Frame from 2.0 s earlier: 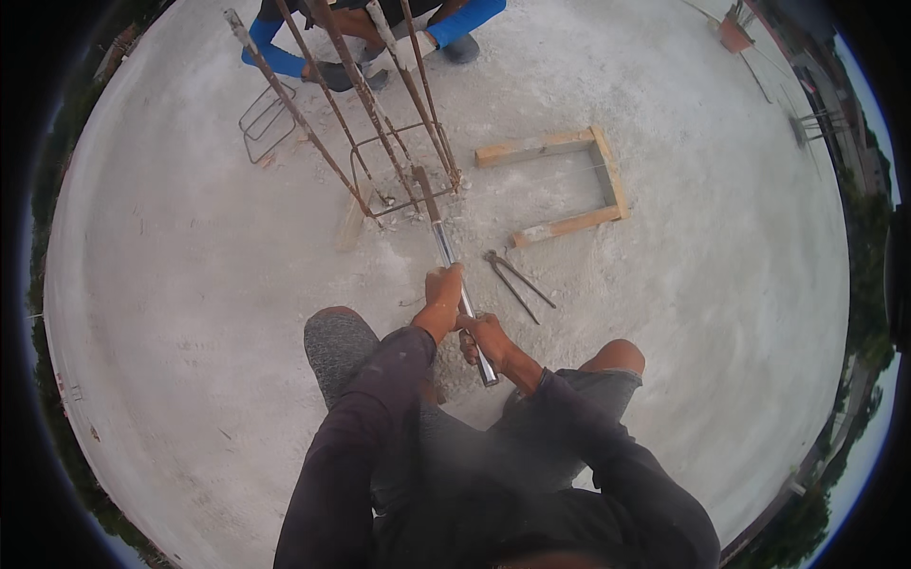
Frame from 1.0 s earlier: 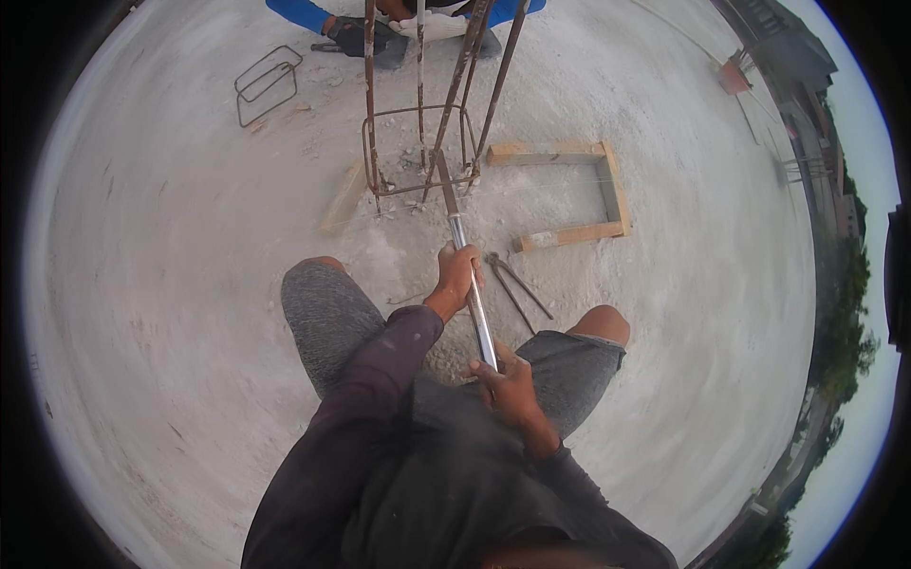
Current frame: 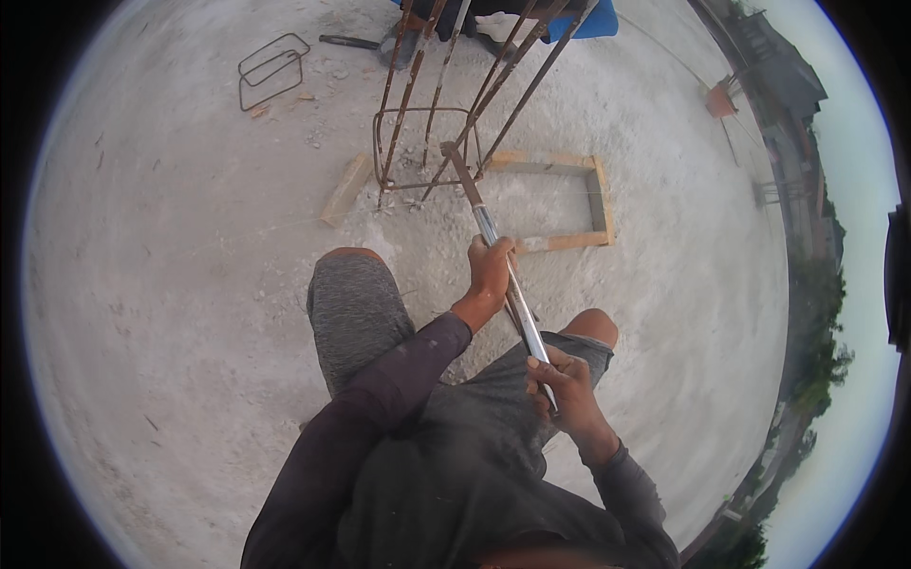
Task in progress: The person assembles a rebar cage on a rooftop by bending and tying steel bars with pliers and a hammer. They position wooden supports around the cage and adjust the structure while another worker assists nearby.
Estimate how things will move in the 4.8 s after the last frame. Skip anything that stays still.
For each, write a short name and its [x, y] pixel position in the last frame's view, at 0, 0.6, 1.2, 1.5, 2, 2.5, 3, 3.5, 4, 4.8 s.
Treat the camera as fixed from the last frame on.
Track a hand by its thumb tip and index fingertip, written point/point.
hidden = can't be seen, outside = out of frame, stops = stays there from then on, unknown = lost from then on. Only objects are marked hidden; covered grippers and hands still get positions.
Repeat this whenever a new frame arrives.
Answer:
rebar bending tool with chrome pipe handle: [501, 262] [498, 223] [518, 216] [516, 219] [516, 220] [511, 212] [515, 208] [505, 208] [494, 192] [536, 175]
left hand: [508, 239]/[504, 243] [501, 199]/[497, 204] [509, 188]/[509, 195] [509, 193]/[513, 202] [459, 183]/[482, 182] [464, 183]/[481, 181] [491, 177]/[497, 181] [488, 179]/[490, 185] [487, 173]/[484, 174] [475, 0]/outside
right hand: [530, 362]/[528, 371] [552, 271]/[550, 289] [580, 248]/[583, 279] [576, 274]/[576, 298] [580, 272]/[586, 302] [584, 255]/[570, 270] [575, 231]/[570, 243] [561, 250]/[568, 219] [583, 192]/[590, 165] [603, 182]/[600, 150]

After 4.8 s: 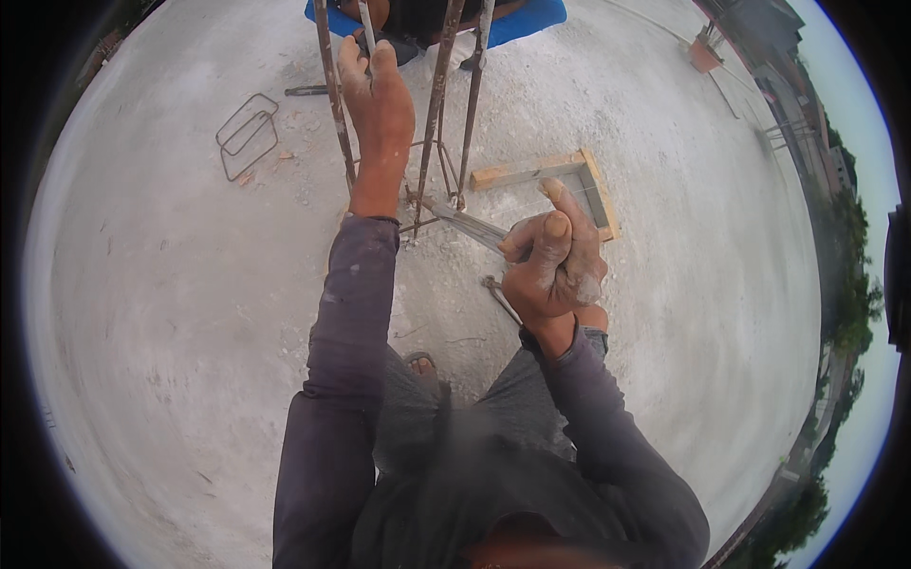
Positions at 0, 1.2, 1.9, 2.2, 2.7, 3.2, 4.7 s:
rebar bending tool with chrome pipe handle: [474, 228] [456, 174] [440, 167] [432, 175] [439, 168] [466, 189] [473, 214]
left hand: [380, 45]/[364, 36] [402, 42]/[408, 62] [388, 27]/[392, 35] [394, 43]/[396, 48] [408, 39]/[412, 41] [405, 19]/[381, 13] [466, 212]/[489, 201]
right hand: [548, 217]/[542, 177] [550, 128]/[483, 84] [493, 57]/[464, 71] [464, 36]/[470, 27] [502, 52]/[487, 25] [529, 143]/[515, 138] [488, 272]/[505, 256]

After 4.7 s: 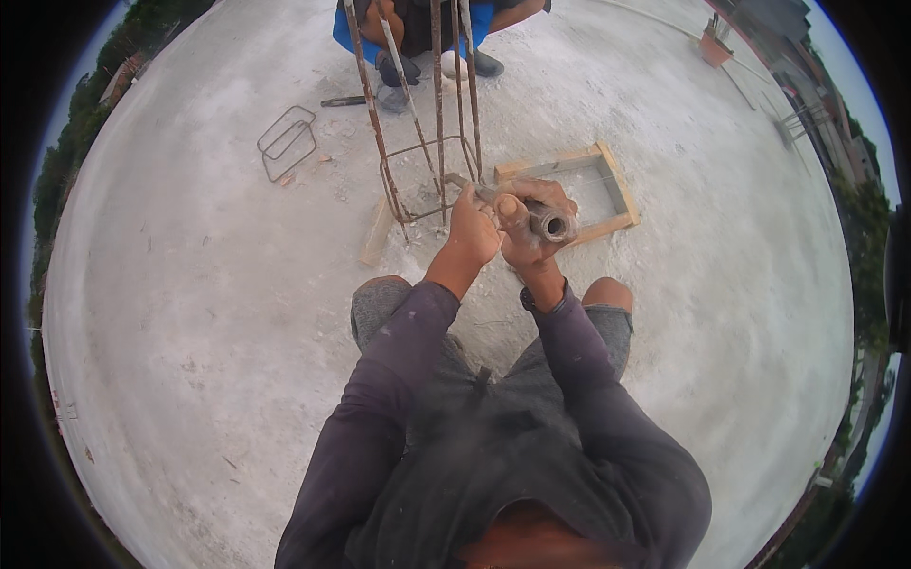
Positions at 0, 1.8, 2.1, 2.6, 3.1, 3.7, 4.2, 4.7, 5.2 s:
rebar bending tool with chrome pipe handle: [494, 199] [654, 354] [654, 354] [654, 354] [654, 354] [654, 354] hidden hidden hidden
left hand: [480, 183]/[502, 177] [542, 326]/[539, 315] [494, 321]/[498, 314] [482, 407]/[486, 397] [804, 431]/[781, 444] [754, 318]/[734, 303] [852, 272]/[845, 270] [847, 355]/[843, 352] [858, 359]/[857, 359]
right hand: [487, 202]/[502, 193] [662, 468]/[658, 467] [670, 385]/[690, 364] [638, 458]/[642, 437] [755, 496]/[746, 496] [754, 504]/[744, 506] [826, 450]/[825, 452] [807, 471]/[800, 474] [843, 440]/[839, 443]

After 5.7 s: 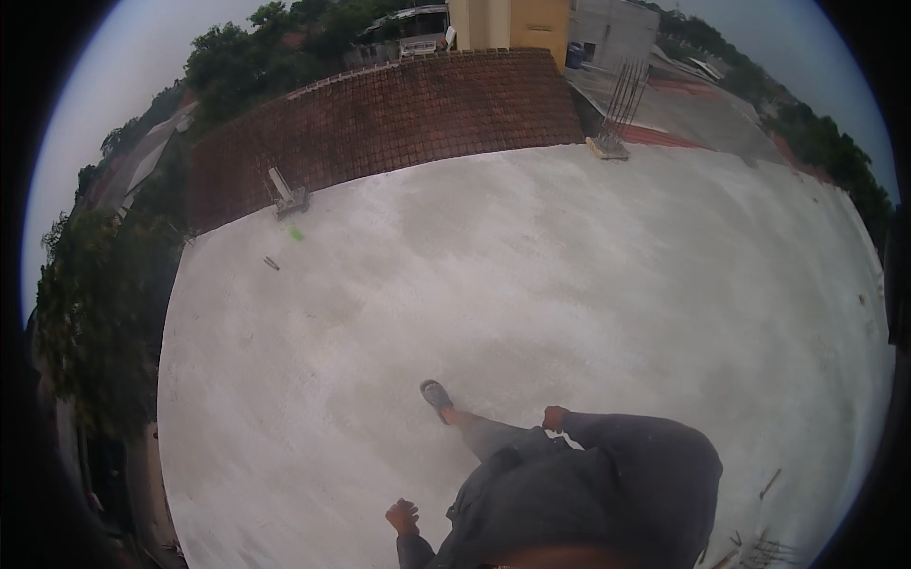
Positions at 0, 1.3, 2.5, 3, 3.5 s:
small bright green plastic cup: [296, 233] [296, 233] [298, 235] [268, 240] [195, 245]
left hand: [404, 501]/[409, 503] [215, 326]/[219, 328] [263, 294]/[268, 298] [257, 265]/[257, 275] [197, 234]/[192, 245]
right hand: [539, 430]/[545, 427] [302, 259]/[312, 260] [292, 236]/[293, 226] [265, 239]/[260, 235] [189, 236]/[179, 235]

